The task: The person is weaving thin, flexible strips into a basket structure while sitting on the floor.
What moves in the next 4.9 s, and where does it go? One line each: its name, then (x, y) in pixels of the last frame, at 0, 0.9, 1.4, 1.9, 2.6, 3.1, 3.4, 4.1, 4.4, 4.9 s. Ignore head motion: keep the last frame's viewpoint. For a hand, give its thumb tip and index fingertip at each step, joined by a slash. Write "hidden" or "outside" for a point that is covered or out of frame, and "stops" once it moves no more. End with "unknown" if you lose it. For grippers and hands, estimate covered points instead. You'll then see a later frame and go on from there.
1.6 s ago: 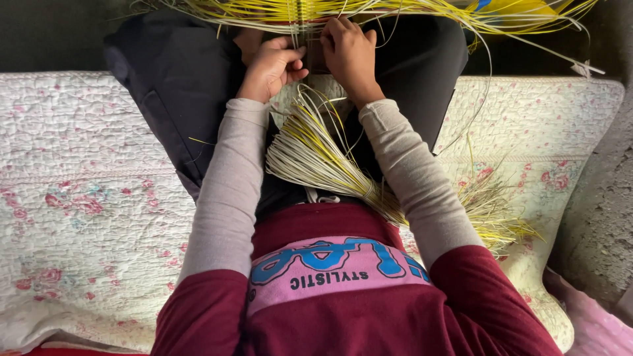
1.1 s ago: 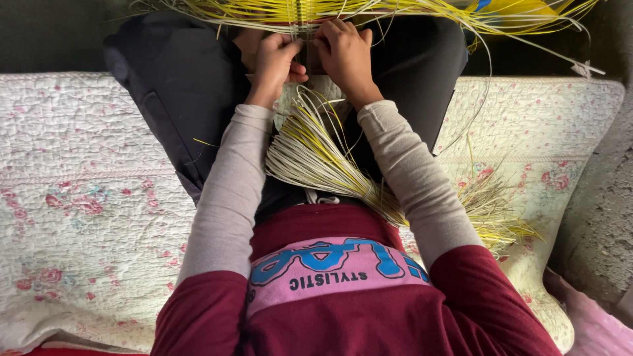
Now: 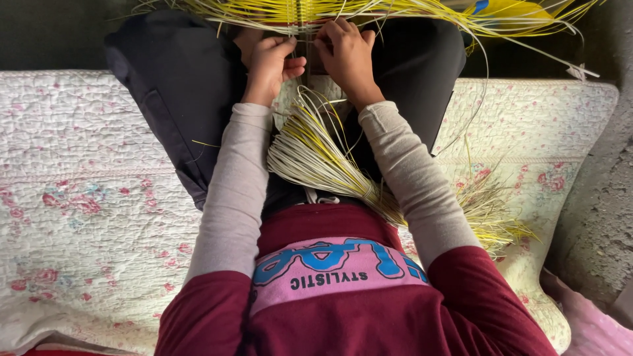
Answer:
thin white weaving strip: (305, 42) (305, 42) (304, 43) (287, 39) (268, 37) (247, 40) (246, 40) (257, 34) stops
left hand: (292, 38)/(295, 42) (290, 38)/(293, 40) (292, 37)/(291, 42) (218, 28)/(222, 27) (230, 36)/(238, 37) (238, 38)/(248, 41) (279, 35)/(280, 38) (282, 32)/(285, 32) (280, 33)/(283, 41) (258, 29)/(265, 34)

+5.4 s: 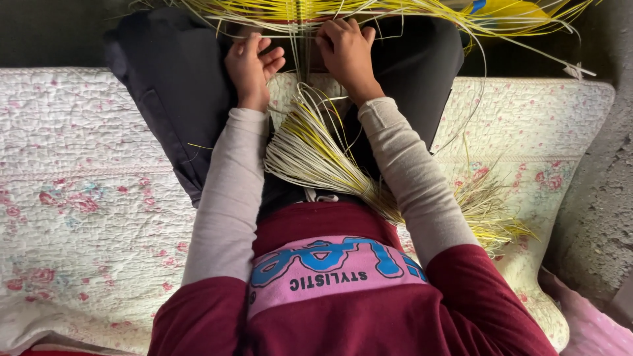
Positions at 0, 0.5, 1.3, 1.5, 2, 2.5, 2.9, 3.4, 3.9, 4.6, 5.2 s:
thin white weaving strip: (272, 38) (275, 35) (275, 35) (279, 35) (281, 36) (281, 37) (282, 38) (289, 34) (290, 31) hidden hidden
left hand: (254, 37)/(257, 34) (258, 26)/(260, 30) (248, 31)/(252, 34) (279, 35)/(282, 36) (265, 36)/(267, 37) (255, 36)/(257, 37) (256, 38)/(257, 38) (271, 40)/(264, 33) (292, 45)/(296, 43) (288, 60)/(291, 43) (319, 96)/(327, 97)
right hand: (321, 37)/(324, 40) (323, 39)/(325, 40) (322, 39)/(324, 40) (322, 41)/(325, 41) (321, 41)/(324, 41) (324, 39)/(327, 40) (324, 41)/(326, 44) (341, 52)/(341, 42) (324, 46)/(312, 36) (350, 37)/(338, 30) (358, 47)/(342, 36)

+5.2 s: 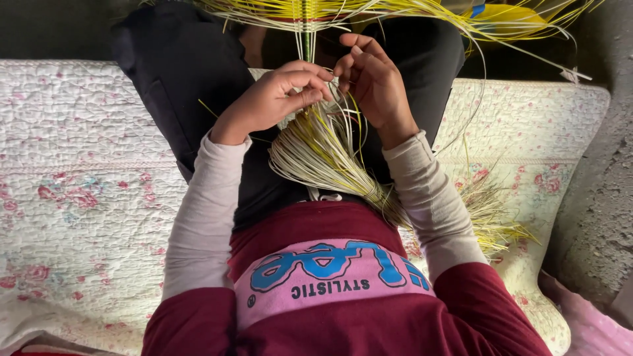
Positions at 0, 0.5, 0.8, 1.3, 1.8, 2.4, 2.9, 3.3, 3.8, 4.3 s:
pair of long white weaving strips: (332, 91) (280, 110) (208, 87) (263, 24) (234, 46) (263, 13) outside (375, 5) (384, 7) (363, 14)
bundle of white and yellow strips: (349, 179) (316, 177) (330, 176) (358, 190) stops
left hand: (321, 97)/(329, 99) (253, 72)/(259, 79) (20, 33)/(48, 19) (2, 38)/(38, 24) outside (25, 66)/(15, 54) (157, 7)/outside (255, 19)/(255, 11) (240, 29)/(223, 8) (311, 36)/(299, 6)
right hand: (360, 50)/(345, 39) (294, 181)/(293, 114) (323, 166)/(329, 127) (277, 105)/(313, 31) (441, 62)/(441, 72) (522, 22)/(535, 1) (467, 2)/outside (436, 8)/outside (414, 12)/outside (346, 28)/(345, 30)

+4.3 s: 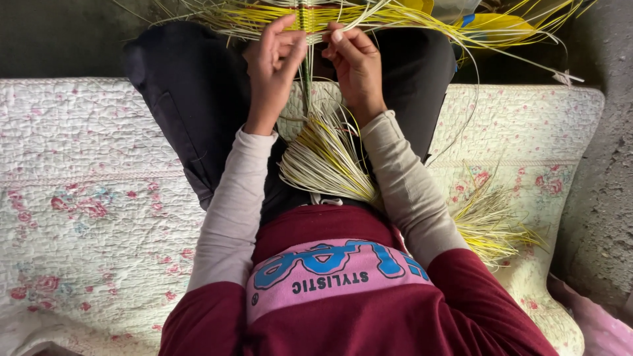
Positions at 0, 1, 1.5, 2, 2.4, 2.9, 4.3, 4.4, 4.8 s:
pair of long white weaving strips: (356, 22) (331, 53) (320, 60) (321, 60) (323, 58) (320, 58) (299, 60) (300, 59) (281, 59)
left hand: (307, 43)/(295, 16) (292, 65)/(273, 30) (300, 76)/(279, 39) (301, 79)/(285, 39) (294, 78)/(282, 50) (303, 66)/(308, 65) (282, 51)/(289, 62) (297, 58)/(301, 64) (257, 60)/(255, 51)
right hand: (340, 36)/(340, 37) (335, 52)/(338, 57) (328, 61)/(323, 60) (327, 61)/(324, 62) (324, 58)/(323, 61) stops

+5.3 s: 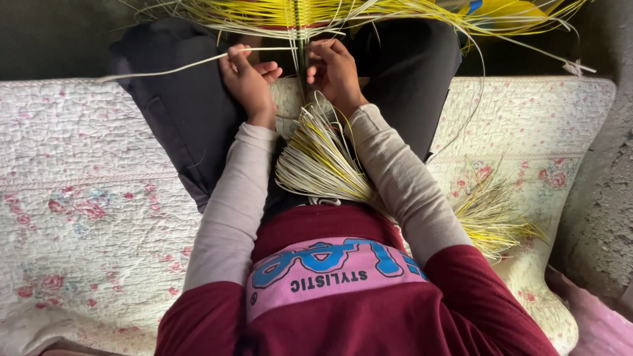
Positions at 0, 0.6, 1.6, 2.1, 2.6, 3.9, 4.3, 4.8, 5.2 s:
pair of long white weaving strips: (247, 49) (253, 44) (277, 46) (281, 45) (279, 46) (282, 49) (279, 46) (282, 47) (285, 45)
left hand: (232, 51)/(244, 49) (240, 42)/(247, 40) (272, 39)/(277, 47) (283, 44)/(276, 50) (260, 42)/(263, 45) (263, 44)/(272, 48) (245, 41)/(256, 43) (264, 30)/(277, 45) (281, 44)/(283, 47)

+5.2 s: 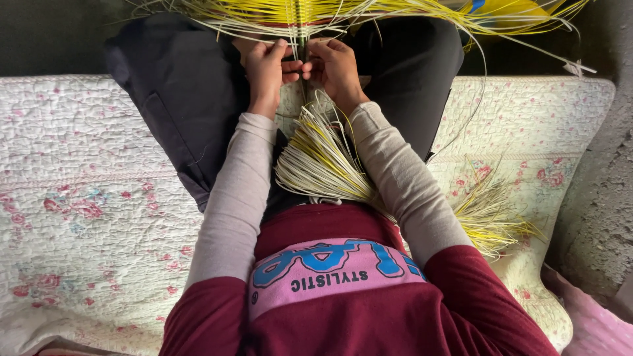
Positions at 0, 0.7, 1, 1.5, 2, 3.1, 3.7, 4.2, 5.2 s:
thin white weaving strip: hidden hidden hidden hidden hidden (225, 76) (198, 6) (309, 65) (304, 55)
left hand: (281, 42)/(282, 46) (281, 48)/(283, 44) (284, 32)/(286, 35) (286, 30)/(291, 33) (279, 66)/(284, 57) (64, 13)/(76, 20) (77, 56)/(66, 32) (300, 73)/(303, 61) (296, 63)/(296, 49)
right hand: (314, 42)/(311, 45) (314, 42)/(308, 44) (314, 37)/(307, 42) (312, 27)/(309, 38) (351, 84)/(340, 68) (329, 140)/(336, 154) (524, 46)/outside (320, 76)/(316, 65) (315, 65)/(312, 58)

